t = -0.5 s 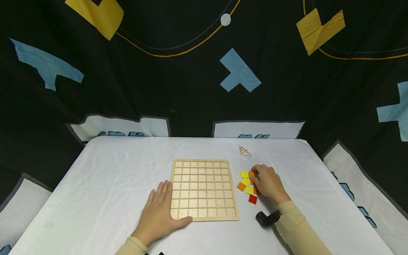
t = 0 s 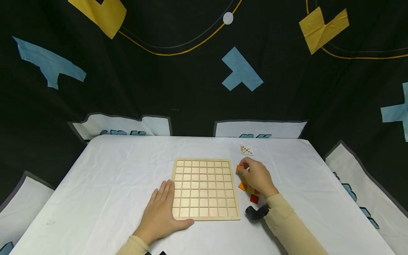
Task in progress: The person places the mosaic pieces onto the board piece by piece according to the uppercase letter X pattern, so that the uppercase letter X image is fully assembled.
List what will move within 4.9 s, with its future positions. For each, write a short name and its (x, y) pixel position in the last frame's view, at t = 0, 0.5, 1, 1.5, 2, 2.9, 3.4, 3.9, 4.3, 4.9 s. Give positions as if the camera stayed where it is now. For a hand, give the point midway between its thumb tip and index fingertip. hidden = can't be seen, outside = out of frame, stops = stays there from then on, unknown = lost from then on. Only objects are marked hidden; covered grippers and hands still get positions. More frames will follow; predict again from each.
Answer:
orange square tile: (240, 169) (203, 167) (187, 169) stops
orange square tile: hidden (255, 182) (255, 182) (255, 182) (255, 181) (256, 180) (229, 173) (200, 175) (195, 176) (195, 176)
right hand: (233, 168) (197, 166) (182, 167) (189, 170) (222, 172) (249, 180) (223, 173) (195, 174) (190, 176) (209, 181)

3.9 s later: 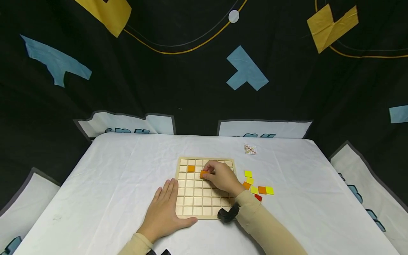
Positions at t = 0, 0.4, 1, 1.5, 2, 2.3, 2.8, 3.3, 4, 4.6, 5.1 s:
red square tile: (258, 198) (258, 198) (257, 197) (257, 197) (257, 198) (249, 191) (216, 183) (207, 183) stops
right hand: (199, 173) (193, 175) (213, 181) (249, 197) (252, 199) (244, 190) (212, 182) (202, 182) (214, 184) (240, 186) (239, 185)

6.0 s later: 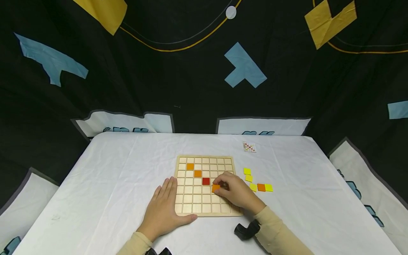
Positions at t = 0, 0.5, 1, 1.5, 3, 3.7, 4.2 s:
orange square tile: (261, 187) (261, 187) (261, 187) (261, 187) (225, 199) stops
right hand: (209, 187) (211, 192) (239, 185) (256, 188) (220, 198) (241, 170) (240, 171)

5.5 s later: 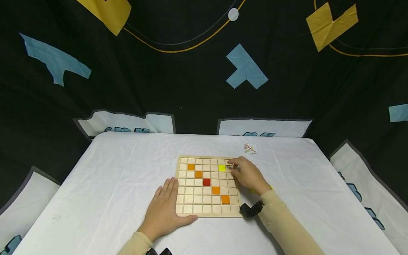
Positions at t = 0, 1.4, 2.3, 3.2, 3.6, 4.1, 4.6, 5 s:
yellow square tile: (253, 188) (253, 188) (253, 188) (252, 189) (252, 189) (244, 183) (215, 183) (200, 187)
right hand: (225, 167) (216, 174) (209, 174) (238, 179) (246, 189) (239, 183) (210, 183) (196, 186)

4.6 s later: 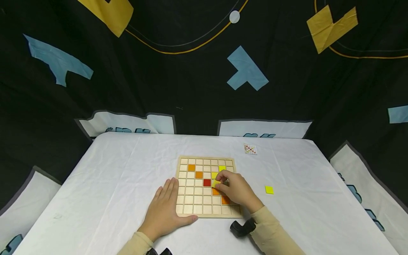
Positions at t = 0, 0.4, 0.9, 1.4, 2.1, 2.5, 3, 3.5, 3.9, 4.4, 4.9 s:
yellow square tile: (215, 183) (201, 188) (198, 191) (198, 191) (199, 190) (199, 190) (199, 190) (199, 190) (199, 190) hidden hidden
yellow square tile: (270, 190) (270, 190) (270, 190) (270, 190) (268, 190) (268, 189) (268, 189) (254, 184) (226, 185) (198, 193) (188, 198)
right hand: (211, 183) (196, 187) (193, 188) (194, 191) (235, 184) (261, 185) (264, 188) (249, 184) (222, 185) (195, 191) (185, 195)

